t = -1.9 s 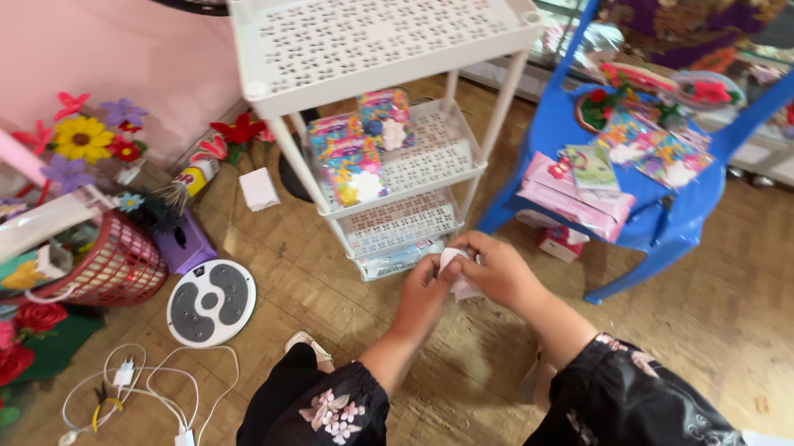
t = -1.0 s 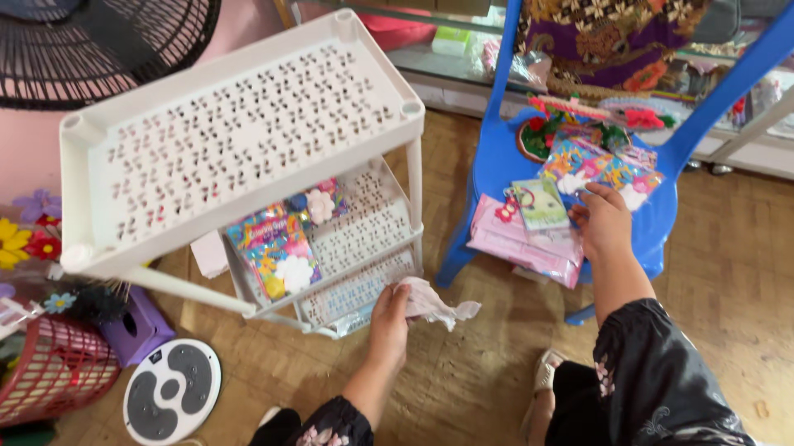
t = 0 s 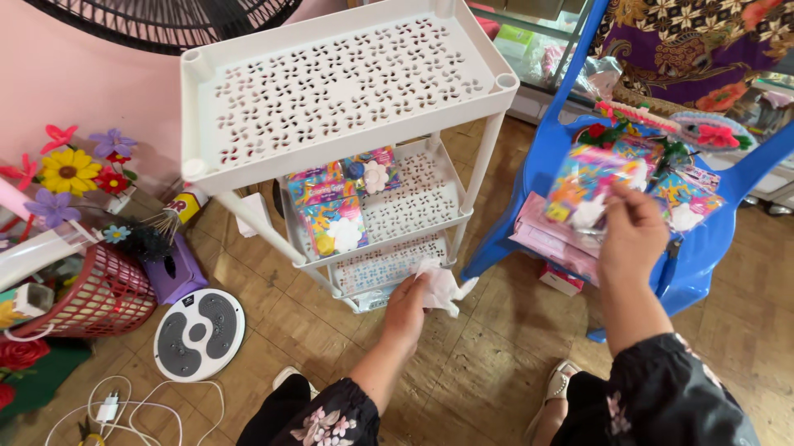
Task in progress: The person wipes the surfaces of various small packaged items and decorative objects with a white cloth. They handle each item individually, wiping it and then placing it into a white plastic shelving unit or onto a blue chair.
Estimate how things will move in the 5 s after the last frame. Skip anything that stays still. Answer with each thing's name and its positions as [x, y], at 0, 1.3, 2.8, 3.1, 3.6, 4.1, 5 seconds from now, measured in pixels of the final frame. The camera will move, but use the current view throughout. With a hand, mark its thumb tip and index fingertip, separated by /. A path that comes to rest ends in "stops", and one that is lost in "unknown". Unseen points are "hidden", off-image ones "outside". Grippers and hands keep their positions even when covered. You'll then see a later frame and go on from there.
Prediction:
white wiping cloth: [442, 286] [402, 288] [405, 294] [449, 256] [404, 307] [417, 298] [414, 305]
colorful packet with rabbit figure: [594, 188] [434, 282] [399, 266] [417, 286] [398, 282] [415, 275] [392, 284]
left hand: [423, 276]/[436, 277] [390, 292]/[427, 278] [380, 279]/[422, 271] [394, 286]/[426, 269] [383, 282]/[408, 265] [364, 289]/[430, 278] [351, 285]/[415, 266]
right hand: [610, 200]/[613, 188] [406, 325]/[402, 292] [404, 356]/[401, 308] [437, 292]/[444, 264] [411, 362]/[400, 320] [424, 344]/[411, 307] [438, 325]/[421, 291]

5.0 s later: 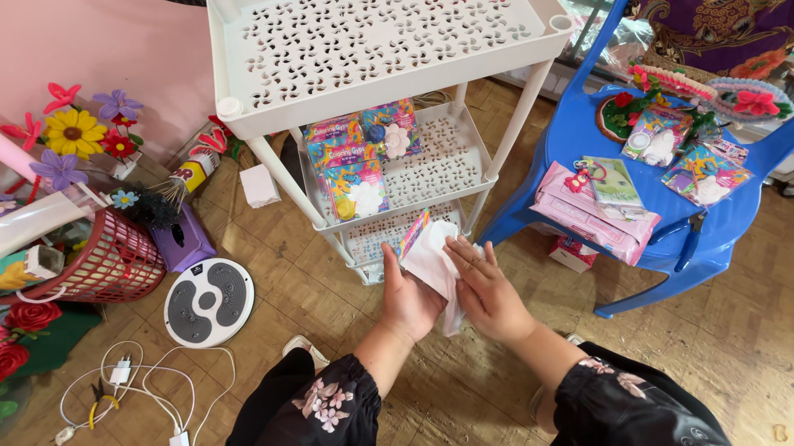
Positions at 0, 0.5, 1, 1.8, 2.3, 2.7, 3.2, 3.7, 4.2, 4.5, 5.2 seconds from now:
white wiping cloth: [440, 266] [472, 301] [467, 275] [443, 196] [422, 167] [419, 166] [435, 191] [534, 246] [604, 263] [637, 243] [691, 225]
colorful packet with rabbit figure: [422, 243] [441, 252] [427, 216] [422, 150] [395, 159] [395, 158] [396, 141] stops
left hand: [379, 245]/[442, 229] [410, 243]/[449, 236] [400, 250]/[400, 202] [415, 198]/[395, 184] [403, 203]/[391, 192] [403, 205]/[394, 194] [424, 220]/[425, 207] [477, 267]/[485, 253] [509, 276]/[520, 266] [520, 265]/[531, 253] [569, 230]/[585, 202]
right hand: [464, 286]/[448, 252] [463, 312]/[468, 271] [463, 240]/[462, 224] [452, 159]/[448, 156] [416, 170]/[420, 149] [423, 167]/[417, 147] [443, 173]/[434, 155] [541, 202]/[536, 188] [614, 216]/[612, 206] [658, 206]/[654, 199] [708, 193]/[711, 184]

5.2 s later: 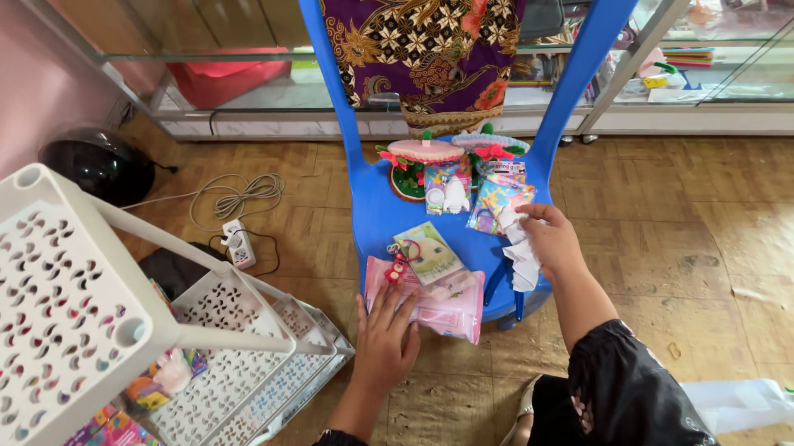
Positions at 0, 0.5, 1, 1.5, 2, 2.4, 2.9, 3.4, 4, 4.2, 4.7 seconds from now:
white wiping cloth: [521, 254] [513, 234] [497, 252] [398, 399] [322, 420] [283, 443] [295, 413] [294, 396] [294, 434] outside outside
colorful packet with cat-face figure: [500, 206] [505, 192] [463, 211] [335, 389] [307, 423] [273, 438] [269, 430] [269, 416] [264, 410] [251, 425] [257, 438]
left hand: [414, 324]/[416, 291] [415, 309]/[415, 288] [384, 361]/[388, 331] [328, 413]/[334, 380] [304, 442]/[311, 414] outside/[274, 434] outside/[265, 424] [256, 441]/[232, 413] [262, 425]/[259, 404] outside/[252, 401] outside/[277, 411]
right hand: [520, 221]/[520, 210] [532, 200]/[527, 190] [499, 215]/[495, 211] [371, 362]/[359, 366] [345, 411]/[333, 390] [294, 419]/[278, 412] [300, 385]/[290, 368] [302, 406]/[289, 395] [293, 438]/[284, 413] outside outside

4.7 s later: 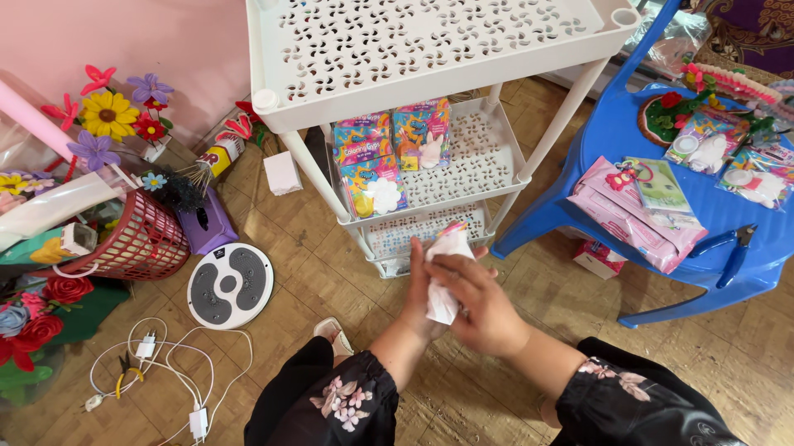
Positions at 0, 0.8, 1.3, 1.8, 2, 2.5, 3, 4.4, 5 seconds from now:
white wiping cloth: [445, 279] [425, 270] [485, 232] [445, 242] [446, 241] [471, 263] [464, 220] [503, 259] [610, 292]
colorful packet with cat-face figure: [450, 244] [425, 245] [422, 237] [430, 233] [427, 233] [417, 216] [437, 161] [430, 159] [430, 159]
left hand: [405, 239]/[470, 235] [374, 235]/[438, 217] [404, 235]/[419, 222] [400, 237]/[444, 228] [389, 239]/[433, 222] [394, 216]/[406, 196] [381, 183]/[379, 152] [480, 242]/[484, 207] [536, 278]/[544, 245]
right hand: [452, 304]/[436, 269] [438, 307]/[421, 271] [484, 245]/[496, 217] [443, 301]/[428, 262] [453, 292]/[434, 265] [471, 234]/[470, 211] [472, 175]/[473, 168] [500, 205]/[499, 198] [617, 246]/[617, 246]

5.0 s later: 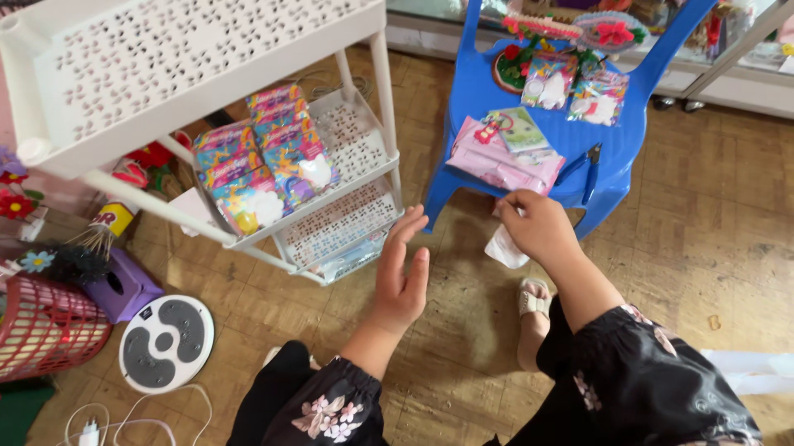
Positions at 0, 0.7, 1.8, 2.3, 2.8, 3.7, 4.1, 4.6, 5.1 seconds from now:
white wiping cloth: [506, 247] [539, 164] [549, 144] [557, 173] [463, 280] [432, 278] [435, 258] [384, 248] [377, 281]
colorful packet with unicorn figure: [548, 82] [548, 82] [546, 94] [538, 118] [406, 249] [384, 248] [387, 239] [382, 226] [373, 233]
left hand: [423, 252]/[423, 221] [431, 216]/[436, 193] [441, 202]/[454, 193] [441, 234]/[443, 212] [406, 269]/[409, 249] [372, 249]/[381, 245] [365, 235]/[386, 236] [359, 242]/[385, 232] [360, 239]/[370, 225]
right hand: [500, 205]/[502, 204] [555, 131]/[555, 128] [554, 122]/[552, 115] [558, 150]/[552, 142] [460, 257]/[450, 245] [411, 243]/[401, 239] [428, 221]/[420, 208] [388, 282]/[371, 251] [393, 305]/[374, 280]

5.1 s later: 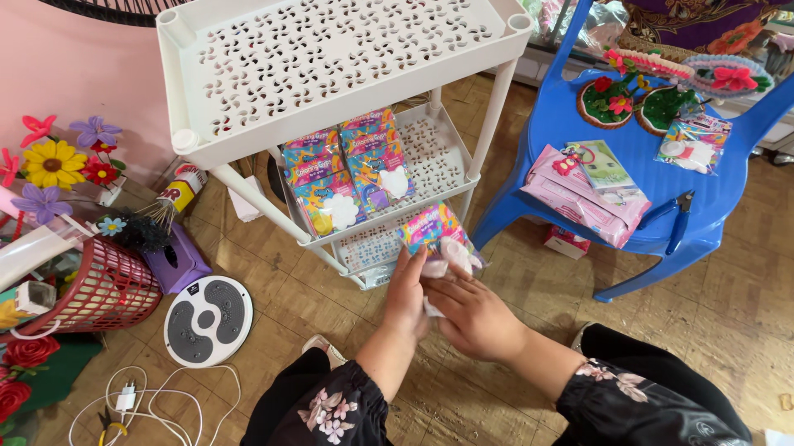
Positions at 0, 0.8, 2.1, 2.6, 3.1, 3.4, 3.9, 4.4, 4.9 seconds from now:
white wiping cloth: [433, 291] [473, 241] [500, 278] [471, 269] [471, 243] [475, 243] [478, 248] [480, 252] [563, 227]
colorful packet with unicorn figure: [439, 243] [465, 269] [445, 245] [398, 204] [413, 173] [414, 140] [406, 131] [410, 126] [438, 129]
left hand: [421, 246]/[430, 233] [450, 267]/[459, 249] [425, 244]/[431, 240] [374, 213]/[374, 198] [396, 183]/[394, 183] [393, 130]/[382, 134] [392, 130]/[375, 128] [392, 113]/[379, 106] [525, 156]/[522, 159]
right hand: [446, 317]/[431, 290] [477, 244]/[475, 220] [503, 257]/[490, 241] [456, 236]/[448, 229] [472, 207]/[464, 202] [474, 212]/[470, 207] [477, 220]/[473, 221] [478, 224]/[476, 225] [566, 197]/[565, 195]

